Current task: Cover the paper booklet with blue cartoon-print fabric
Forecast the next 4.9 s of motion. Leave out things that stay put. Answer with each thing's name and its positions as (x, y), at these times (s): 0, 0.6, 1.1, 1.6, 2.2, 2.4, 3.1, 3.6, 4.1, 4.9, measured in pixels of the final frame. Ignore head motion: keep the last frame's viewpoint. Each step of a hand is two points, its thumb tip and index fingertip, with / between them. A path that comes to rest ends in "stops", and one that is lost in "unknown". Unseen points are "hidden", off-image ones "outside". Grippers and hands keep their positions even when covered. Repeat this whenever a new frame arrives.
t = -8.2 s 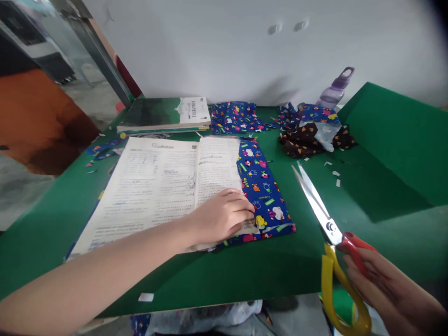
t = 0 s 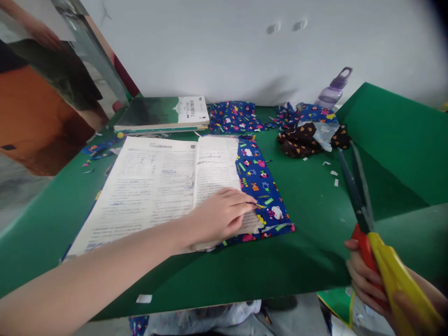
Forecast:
scissors with red and yellow handles: hidden hidden (293, 244) (279, 231) (274, 232) (273, 232) (273, 231) (273, 230) (273, 230) (280, 227)
left hand: (245, 214)/(258, 211) (240, 210)/(256, 204) (241, 211)/(259, 204) (245, 215)/(261, 211) (247, 221)/(263, 217) (247, 221)/(262, 217) (247, 221)/(261, 215) (247, 220)/(259, 215) (246, 218)/(258, 213) (236, 201)/(244, 183)

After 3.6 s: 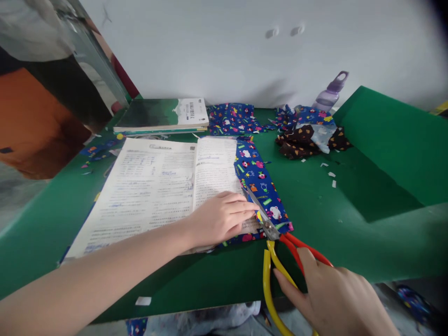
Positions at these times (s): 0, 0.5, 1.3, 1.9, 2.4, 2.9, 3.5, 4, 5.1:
scissors with red and yellow handles: (272, 231) (272, 231) (278, 228) (305, 207) (306, 205) (305, 205) (312, 204) (309, 211) (270, 213)
left hand: (246, 221)/(258, 216) (245, 220)/(257, 215) (235, 203)/(243, 184) (235, 202)/(241, 182) (235, 202)/(241, 183) (235, 201)/(242, 182) (236, 201)/(244, 182) (231, 192)/(238, 171) (244, 215)/(262, 205)
right hand: (285, 267)/(299, 266) (287, 264)/(298, 266) (298, 268)/(306, 256) (328, 246)/(323, 230) (318, 237)/(316, 227) (311, 239)/(314, 226) (323, 241)/(318, 222) (315, 259)/(316, 228) (282, 252)/(298, 229)

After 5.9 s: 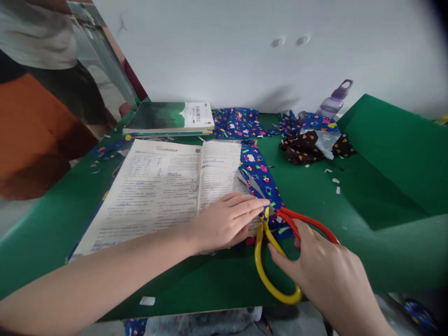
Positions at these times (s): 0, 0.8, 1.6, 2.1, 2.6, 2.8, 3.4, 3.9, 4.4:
left hand: (249, 220)/(271, 212) (249, 220)/(271, 211) (250, 218)/(271, 209) (248, 218)/(268, 208) (248, 219)/(268, 208) (248, 219)/(267, 209) (255, 240)/(271, 221) (254, 258)/(259, 255) (255, 260)/(255, 254)
right hand: (278, 242)/(295, 226) (274, 243)/(292, 238) (277, 240)/(288, 235) (286, 241)/(283, 244) (279, 240)/(285, 242) (278, 240)/(285, 239) (278, 237)/(288, 241) (280, 235)/(287, 241) (286, 235)/(285, 242)

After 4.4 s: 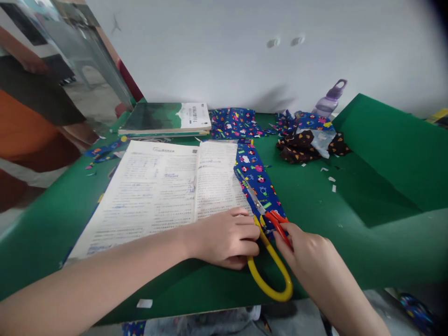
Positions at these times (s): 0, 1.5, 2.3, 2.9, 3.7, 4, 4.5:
scissors with red and yellow handles: (260, 208) (262, 208) (263, 208) (265, 209) (265, 206) (261, 200) (258, 191)
left hand: (252, 260)/(252, 254) (252, 260)/(252, 253) (255, 258)/(257, 251) (242, 214)/(251, 210) (240, 211)/(259, 199) stops
right hand: (282, 235)/(282, 241) (282, 232)/(285, 237) (266, 252)/(283, 226) (274, 248)/(286, 233) (275, 243)/(289, 227) (269, 235)/(284, 223) (264, 223)/(279, 217)

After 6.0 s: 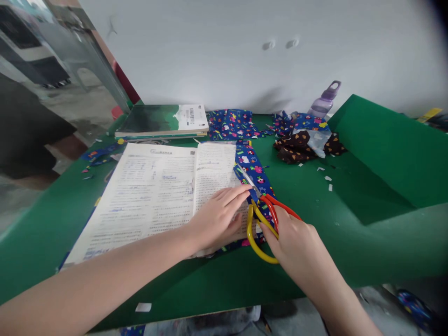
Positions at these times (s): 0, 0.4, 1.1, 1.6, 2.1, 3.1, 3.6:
scissors with red and yellow handles: (256, 193) (255, 194) (254, 194) (254, 193) (254, 193) (259, 193) (265, 196)
left hand: (238, 212)/(255, 195) (241, 217)/(255, 212) (248, 240)/(254, 238) (247, 235)/(253, 237) (247, 233)/(254, 237) (233, 197)/(245, 196) (232, 196)/(243, 195)
right hand: (266, 224)/(272, 218) (266, 225)/(271, 220) (273, 221)/(272, 226) (276, 218)/(273, 221) (279, 216)/(275, 213) (267, 224)/(282, 213) (276, 228)/(290, 216)

